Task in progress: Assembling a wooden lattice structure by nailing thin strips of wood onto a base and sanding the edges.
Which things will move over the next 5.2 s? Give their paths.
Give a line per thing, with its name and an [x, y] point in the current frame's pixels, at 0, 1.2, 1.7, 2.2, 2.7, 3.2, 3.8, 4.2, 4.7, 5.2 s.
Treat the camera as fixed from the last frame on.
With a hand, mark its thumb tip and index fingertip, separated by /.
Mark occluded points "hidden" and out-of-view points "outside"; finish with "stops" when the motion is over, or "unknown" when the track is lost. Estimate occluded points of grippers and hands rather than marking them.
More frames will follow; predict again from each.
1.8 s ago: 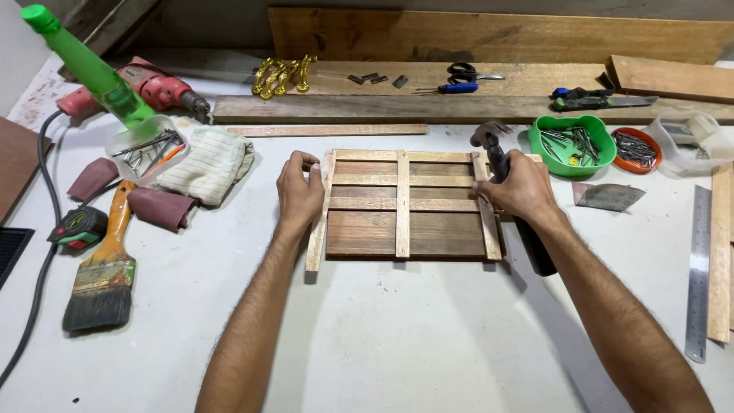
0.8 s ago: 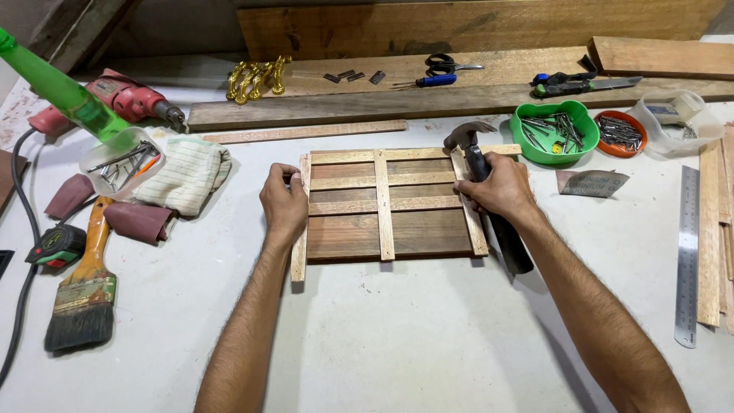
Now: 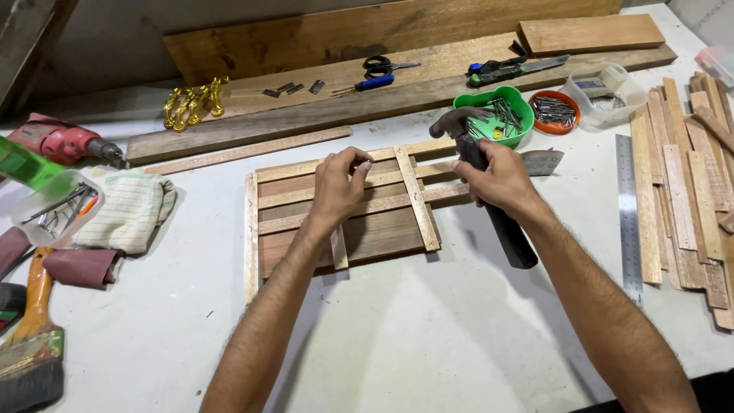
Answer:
claw hammer with black handle: [487, 184] [456, 203] [460, 201] [489, 179] [478, 162] [483, 158] [464, 170] [456, 188] [486, 129] [468, 156]
left hand: [370, 164]/[368, 163] [393, 161]/[391, 162] [397, 162]/[396, 162] [405, 166]/[403, 167] [406, 170]/[404, 169] [410, 176]/[402, 164] [416, 183]/[402, 163] [415, 191]/[403, 163] stops
right hand: [456, 164]/[466, 165] [425, 211]/[435, 183] [431, 191]/[445, 182] [459, 162]/[464, 160] [454, 152]/[457, 149] [459, 148]/[466, 156] [443, 161]/[451, 159] [438, 179]/[446, 181] [466, 123]/[466, 137] [447, 146]/[449, 159]

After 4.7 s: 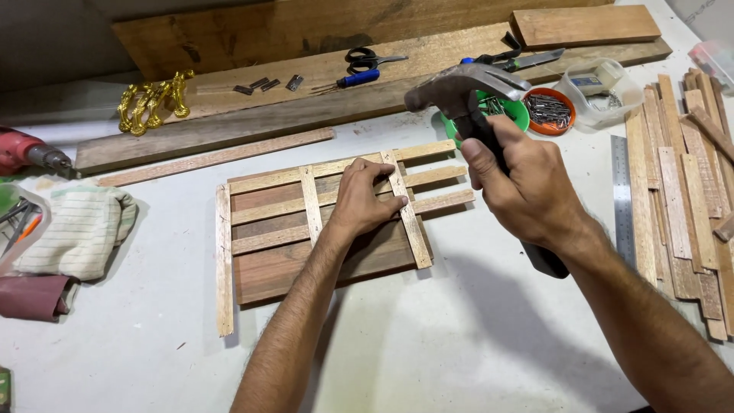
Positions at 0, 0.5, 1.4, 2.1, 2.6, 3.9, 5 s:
claw hammer with black handle: [493, 155] [467, 176] [518, 212] [579, 289] [550, 267] stops
wooden lattice frame: [313, 218] [312, 219] [309, 226] [309, 234] [315, 232] stops
left hand: [404, 202]/[390, 170] [403, 205]/[389, 172] [437, 199]/[419, 169] [530, 239]/[523, 212] [407, 208]/[395, 187] [232, 238]/[217, 234] [514, 175]/[504, 151]
right hand: [469, 145]/[467, 157] [443, 163]/[444, 175] [501, 212]/[510, 205] [546, 249]/[571, 244] [420, 231]/[430, 219] [340, 238]/[340, 222] [554, 186]/[568, 160]

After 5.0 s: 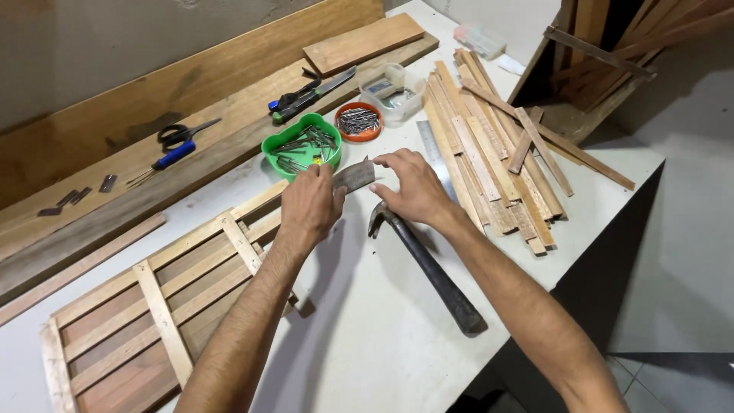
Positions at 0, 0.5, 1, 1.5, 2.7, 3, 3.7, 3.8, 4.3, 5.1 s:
gray sandpaper piece with printed back: [354, 177] [358, 174] [263, 205] [122, 306] [172, 298] [173, 293] [172, 303] [170, 301] [165, 287] [168, 286]
left hand: [345, 191]/[327, 174] [335, 190]/[331, 186] [238, 229]/[223, 219] [69, 347]/[30, 325] [166, 320]/[160, 298] [158, 322]/[158, 296] [161, 333]/[159, 308] [158, 330]/[158, 306] [144, 316]/[153, 294] [149, 317]/[154, 293]
right hand: [374, 190]/[376, 163] [371, 177]/[374, 166] [283, 213]/[290, 199] [137, 303]/[140, 296] [202, 307]/[166, 304] [209, 298]/[164, 297] [209, 303]/[164, 308] [207, 296]/[162, 305] [202, 283]/[158, 291] [209, 286]/[160, 293]

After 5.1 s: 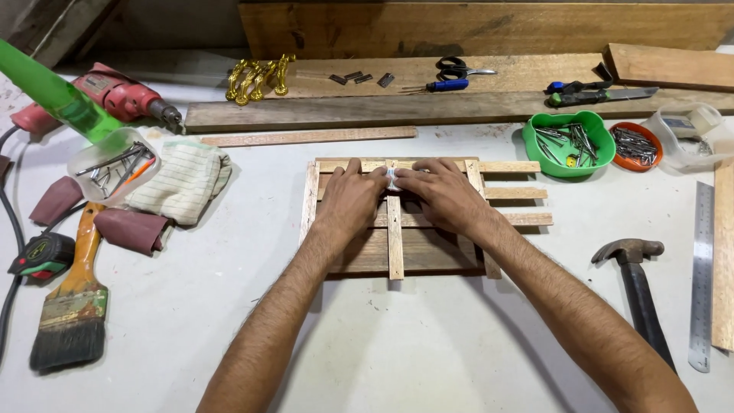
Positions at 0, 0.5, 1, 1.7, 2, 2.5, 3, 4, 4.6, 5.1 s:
gray sandpaper piece with printed back: [392, 179] [393, 196] [391, 170] [392, 187] [390, 173] [393, 187] [394, 162] [421, 208] [412, 169] [408, 188]
left hand: [375, 193]/[385, 178] [367, 214]/[387, 194] [368, 188]/[383, 175] [364, 206]/[384, 188] [367, 194]/[382, 181] [369, 208]/[386, 189] [382, 175]/[383, 170] [404, 184]/[391, 190] [383, 178]/[377, 184] [386, 189]/[380, 179]
right hand: [430, 200]/[396, 181] [410, 220]/[397, 195] [418, 196]/[396, 173] [415, 208]/[398, 188] [423, 190]/[398, 171] [422, 207]/[398, 186] [421, 164]/[404, 157] [430, 206]/[426, 187] [467, 197]/[455, 184] [442, 211]/[436, 193]

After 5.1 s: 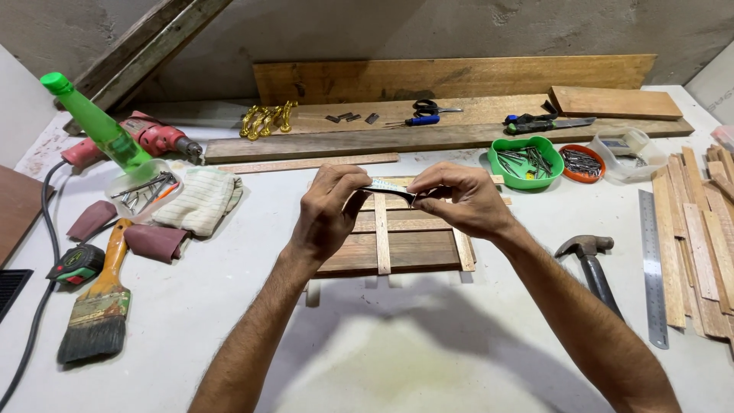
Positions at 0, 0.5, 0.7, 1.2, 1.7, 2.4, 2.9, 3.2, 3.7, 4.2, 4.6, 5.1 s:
gray sandpaper piece with printed back: [390, 189] [391, 205] [392, 206] [388, 205] [383, 208] [384, 222] [382, 209] [380, 213] [382, 205] [381, 218] [380, 207] [381, 205]
left hand: [372, 191]/[366, 182] [388, 212]/[382, 198] [386, 208]/[378, 206] [376, 214]/[380, 195] [364, 219]/[377, 205] [360, 231]/[381, 215] [357, 220]/[381, 203] [364, 224]/[379, 206] [356, 219]/[379, 199] [360, 228]/[377, 212] [358, 217]/[373, 200] [369, 216]/[376, 207]
right hand: [418, 207]/[412, 192] [410, 204]/[417, 201] [409, 218]/[410, 209] [402, 206]/[399, 198] [404, 216]/[382, 198] [405, 232]/[384, 214] [410, 214]/[387, 202] [402, 216]/[383, 206] [403, 209]/[386, 197] [401, 223]/[382, 209] [408, 210]/[383, 198] [402, 225]/[385, 204]

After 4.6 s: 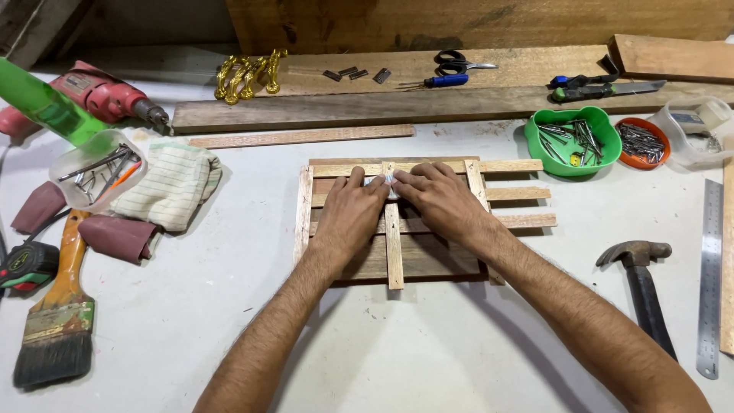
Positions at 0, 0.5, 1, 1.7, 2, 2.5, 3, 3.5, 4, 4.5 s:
gray sandpaper piece with printed back: [390, 186] [392, 184] [415, 181] [215, 213] [140, 222] [147, 228] [125, 242] stops
left hand: [365, 204]/[383, 183] [378, 204]/[387, 192] [399, 176]/[395, 182] [171, 227]/[159, 225] [69, 232]/[53, 222] [91, 230]/[71, 221] [141, 204]/[117, 187] [359, 193]/[343, 175] [405, 247]/[389, 199] [389, 221]/[379, 207]
right hand: [425, 196]/[395, 181] [417, 214]/[398, 189] [447, 179]/[423, 172] [215, 210]/[221, 211] [128, 218]/[140, 220] [131, 228]/[143, 212] [181, 205]/[199, 186] [408, 197]/[422, 190] [495, 214]/[505, 200] [474, 226]/[489, 205]

